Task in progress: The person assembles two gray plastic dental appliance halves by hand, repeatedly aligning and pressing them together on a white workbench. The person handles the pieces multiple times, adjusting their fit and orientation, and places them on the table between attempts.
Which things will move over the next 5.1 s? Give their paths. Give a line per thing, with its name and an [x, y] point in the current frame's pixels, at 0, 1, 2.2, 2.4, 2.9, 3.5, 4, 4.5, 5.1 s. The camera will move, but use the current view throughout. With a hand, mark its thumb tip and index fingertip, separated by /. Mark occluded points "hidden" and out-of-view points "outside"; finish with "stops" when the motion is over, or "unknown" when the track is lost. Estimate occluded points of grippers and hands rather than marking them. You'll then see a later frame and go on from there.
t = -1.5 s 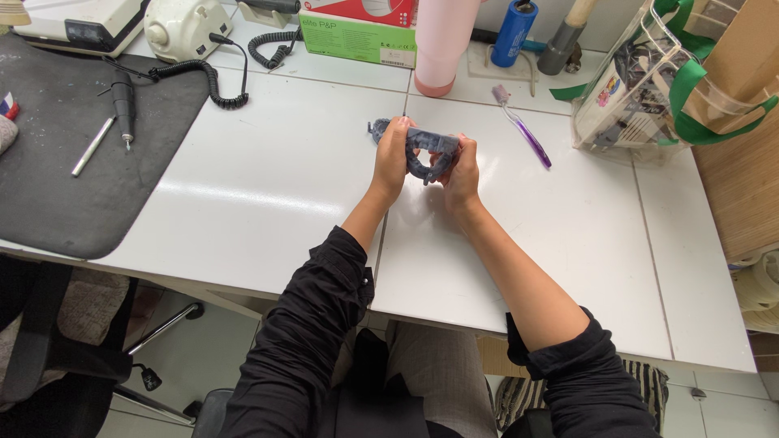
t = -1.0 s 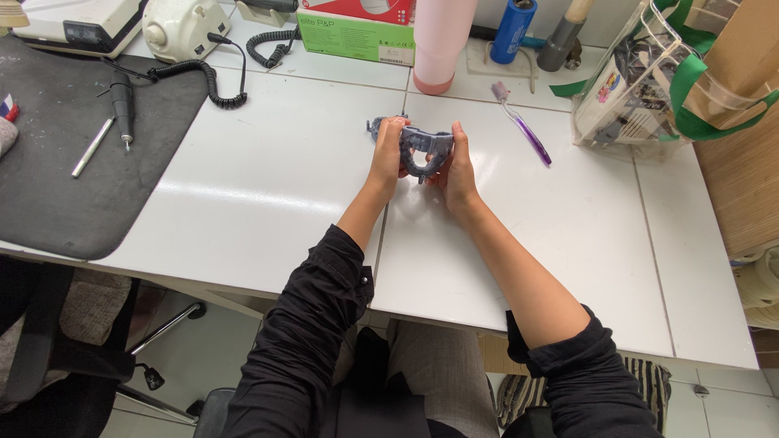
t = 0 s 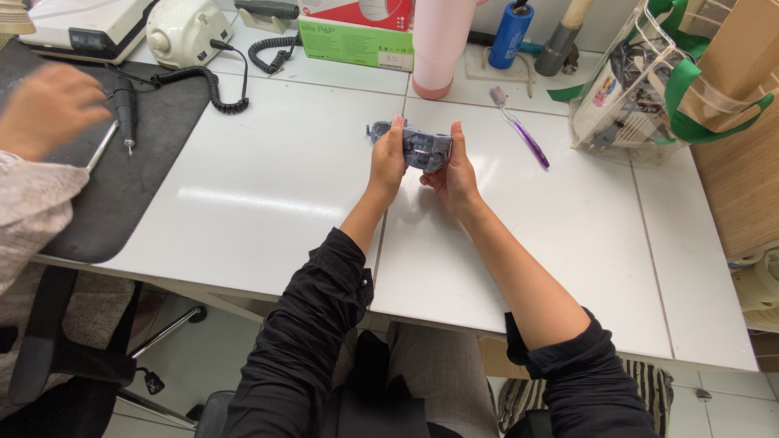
gray plastic dental model: [426, 150] [427, 145] [423, 142] [422, 141] [431, 144] [442, 144] [444, 143] [435, 147] [434, 147]
left hand: [396, 118]/[408, 148] [410, 119]/[406, 121] [412, 145]/[397, 119] [410, 143]/[395, 122] [406, 135]/[398, 115] [410, 133]/[410, 116] [426, 147]/[428, 127] [414, 144]/[413, 150] [405, 156]/[407, 149]
right hand: [458, 124]/[432, 151] [454, 126]/[437, 143] [435, 149]/[443, 128] [436, 149]/[445, 124] [460, 129]/[457, 121] [487, 120]/[474, 117] [490, 120]/[480, 117] [491, 119]/[478, 105] [482, 119]/[459, 119]

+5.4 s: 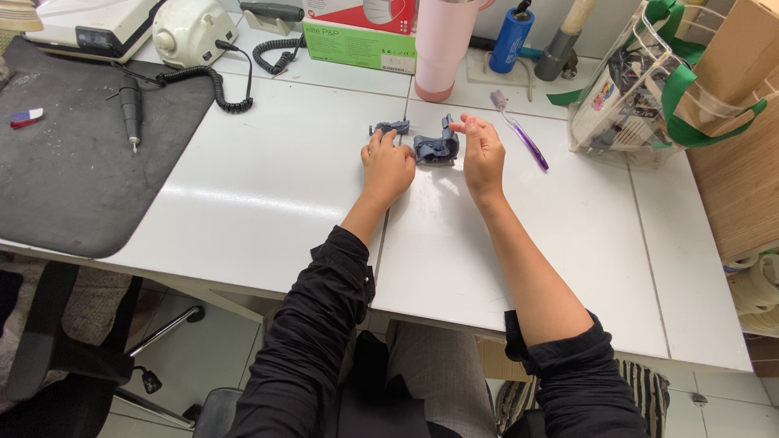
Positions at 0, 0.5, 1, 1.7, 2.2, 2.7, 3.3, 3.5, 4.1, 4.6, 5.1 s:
gray plastic dental model: [437, 145] [437, 145] [442, 143] [469, 133] [471, 132] [438, 143] [441, 139] [440, 138] [449, 145] [444, 152] [445, 153]
left hand: [408, 160]/[409, 159] [407, 158]/[411, 145] [407, 158]/[411, 143] [411, 156]/[412, 141] [413, 155]/[413, 135] [413, 152]/[411, 129] [408, 155]/[414, 152] [409, 155]/[414, 147] [429, 153]/[427, 142] [426, 156]/[432, 143] [427, 147]/[428, 138]
right hand: [472, 120]/[452, 125] [489, 119]/[472, 130] [481, 117]/[464, 126] [500, 113]/[478, 124] [502, 113]/[488, 108] [463, 130]/[446, 119] [476, 119]/[463, 126] [465, 128]/[465, 125] [463, 125]/[468, 127] [474, 117]/[473, 123] [480, 115]/[467, 120]

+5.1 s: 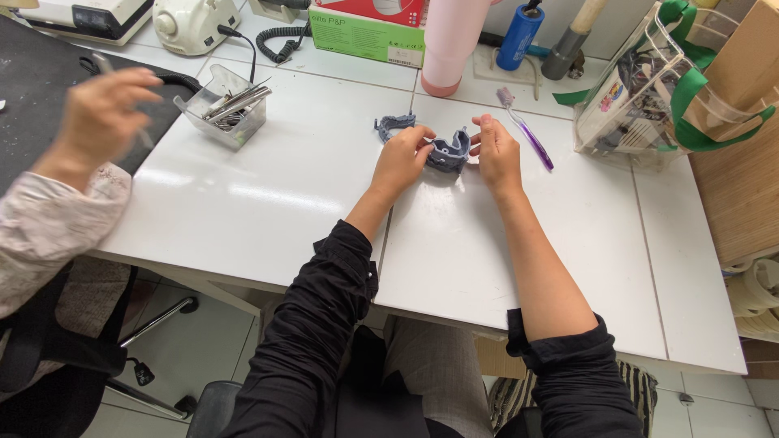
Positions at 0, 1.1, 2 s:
gray plastic dental model: [448, 153] [466, 138] [482, 135]
clear plastic container of metal tools: [226, 112] [226, 112] [294, 161]
left hand: [430, 147]/[432, 138] [270, 126]/[235, 103] [305, 173]/[303, 176]
right hand: [486, 116]/[471, 121] [466, 150]/[470, 126] [477, 138]/[484, 121]

